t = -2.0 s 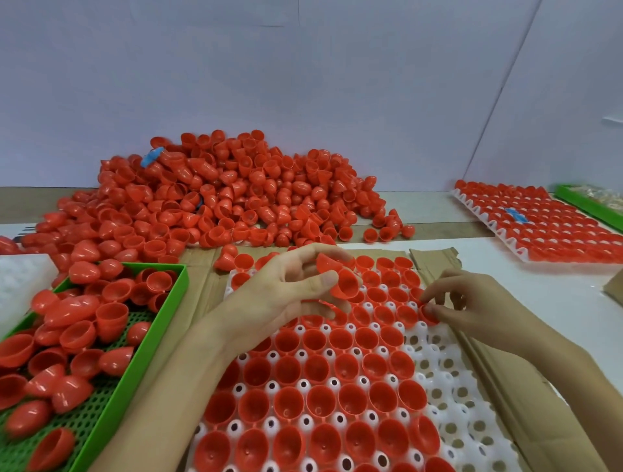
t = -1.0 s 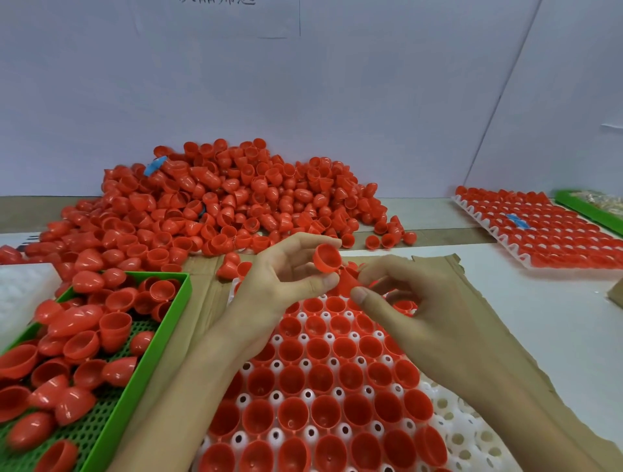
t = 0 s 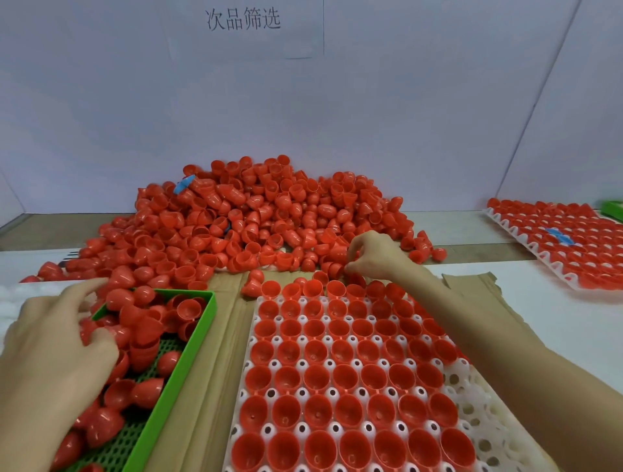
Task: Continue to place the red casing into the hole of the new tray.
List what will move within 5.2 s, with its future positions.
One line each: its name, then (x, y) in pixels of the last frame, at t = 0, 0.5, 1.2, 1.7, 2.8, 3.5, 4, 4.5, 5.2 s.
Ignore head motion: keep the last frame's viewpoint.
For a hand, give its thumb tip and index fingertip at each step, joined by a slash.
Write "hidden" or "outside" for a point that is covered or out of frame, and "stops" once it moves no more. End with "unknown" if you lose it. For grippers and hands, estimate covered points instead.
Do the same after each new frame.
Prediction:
red twin-cup casing: (350, 265) (356, 232) (349, 268) (460, 334) (465, 393) stops
red twin-cup casing: hidden hidden hidden hidden (344, 248) (302, 250) hidden hidden hidden
red twin-cup casing: hidden hidden hidden hidden hidden hidden (339, 260) (324, 258) (321, 269)
left hand: (112, 340)/(113, 286) (307, 235)/(306, 207) (331, 259)/(346, 246) (285, 240)/(297, 240) (243, 245)/(257, 242) (303, 250)/(303, 234) unknown
right hand: (345, 267)/(347, 264) (362, 239)/(358, 228) (361, 284)/(353, 267) (460, 331)/(452, 327) (338, 252)/(340, 246) (307, 239)/(306, 253) (346, 253)/(340, 256) (328, 250)/(332, 254) (339, 280)/(321, 259)

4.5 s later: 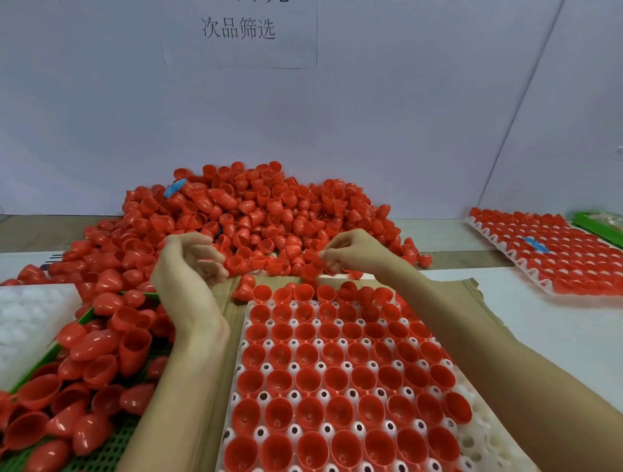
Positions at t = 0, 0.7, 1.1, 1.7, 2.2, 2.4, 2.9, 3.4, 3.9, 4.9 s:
red twin-cup casing: (315, 263) (315, 273) (362, 303) (489, 392) (480, 396) stops
red twin-cup casing: hidden hidden hidden hidden hidden hidden (404, 253) (368, 248) (339, 289) (328, 308)
left hand: (181, 241)/(210, 242) (309, 254)/(315, 242) (353, 285)/(359, 275) (312, 254)/(333, 256) (308, 256)/(326, 260) (305, 256)/(321, 258) (307, 258)/(323, 262) (303, 256)/(320, 260) (335, 276)/(344, 261) (327, 273)/(346, 281)
right hand: (319, 255)/(323, 259) (332, 284)/(315, 263) (364, 308)/(354, 302) (488, 396)/(471, 393) (472, 394)/(449, 377) (473, 399)/(453, 384) (395, 262)/(390, 249) (365, 251)/(361, 248) (331, 257)/(340, 262) (355, 300)/(341, 297)

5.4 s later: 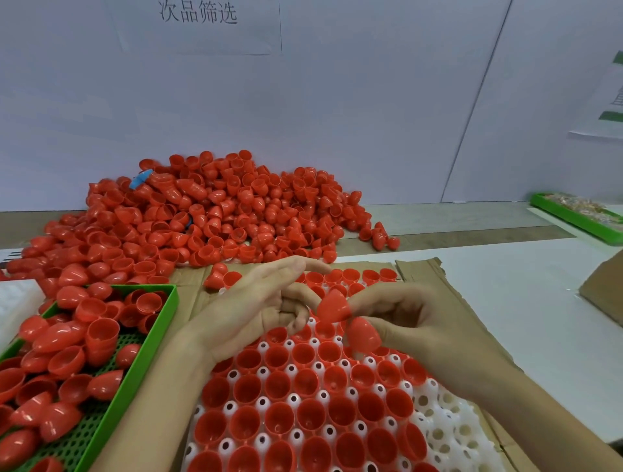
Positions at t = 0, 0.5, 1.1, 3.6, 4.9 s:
red twin-cup casing: (349, 322) (440, 416) (421, 410) stops
red twin-cup casing: hidden hidden hidden (314, 243) (438, 388)
left hand: (305, 260)/(334, 268) (284, 248)/(304, 252) (226, 235)/(236, 235) (122, 215)/(135, 209) (272, 245)/(287, 234)
right hand: (356, 323)/(340, 317) (424, 415)/(428, 429) (387, 298)/(379, 309) (315, 232)/(310, 236) (436, 397)/(429, 388)

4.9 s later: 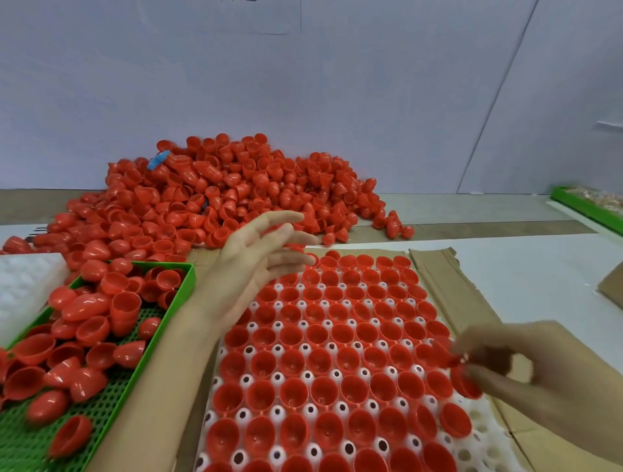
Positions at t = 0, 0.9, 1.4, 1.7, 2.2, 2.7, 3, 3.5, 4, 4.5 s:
red twin-cup casing: (456, 369) (474, 402) (473, 399) (474, 400) (470, 399) (470, 399) hidden hidden hidden hidden
handful of red casings: hidden hidden hidden hidden hidden (298, 217) (293, 212) (299, 186) (224, 225) (224, 256)
red twin-cup casing: hidden hidden hidden hidden hidden hidden hidden hidden (206, 213) (229, 202)
left hand: (291, 226)/(305, 216) (253, 209)/(270, 208) (249, 211)/(270, 211) (249, 211)/(271, 213) (243, 213)/(267, 215) (232, 220)/(253, 221) (230, 220)/(252, 222) (231, 223)/(251, 222) (196, 211)/(237, 206) (224, 223)/(237, 227)
right hand: (451, 379)/(445, 370) (461, 407)/(452, 399) (455, 405)/(452, 397) (459, 403)/(454, 397) (426, 296)/(422, 296) (294, 236)/(290, 206) (286, 213)/(291, 207) (293, 162)/(287, 164) (209, 212)/(201, 201) (236, 212)/(227, 191)

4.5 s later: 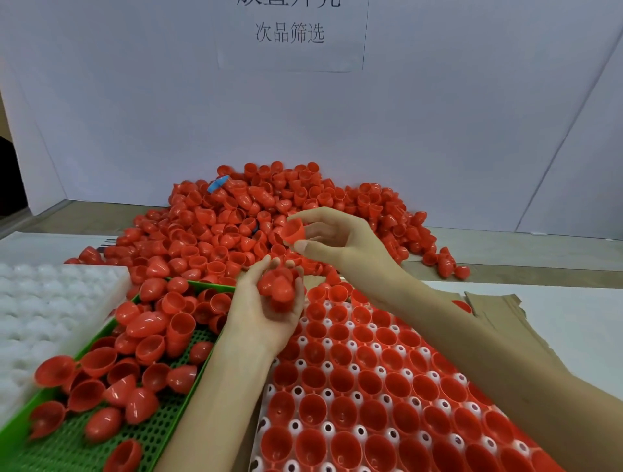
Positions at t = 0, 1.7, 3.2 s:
handful of red casings: (278, 286) (264, 268) (280, 275)
red twin-cup casing: (290, 234) (303, 271) outside
left hand: (282, 253)/(292, 257) (255, 252)/(273, 248) (278, 254)/(295, 256)
right hand: (296, 245)/(289, 222) (302, 282)/(294, 255) outside

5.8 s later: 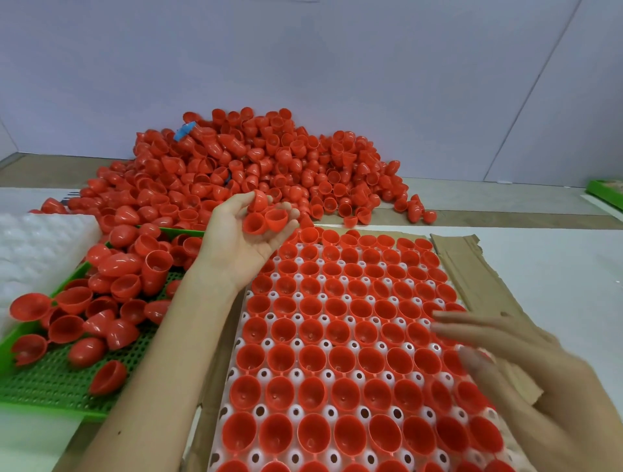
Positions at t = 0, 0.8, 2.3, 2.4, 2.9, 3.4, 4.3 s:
handful of red casings: hidden (281, 204) (278, 197) (277, 197) (256, 212) stops
red twin-cup casing: hidden hidden (299, 201) (299, 203) (498, 328) (528, 460) (550, 434)

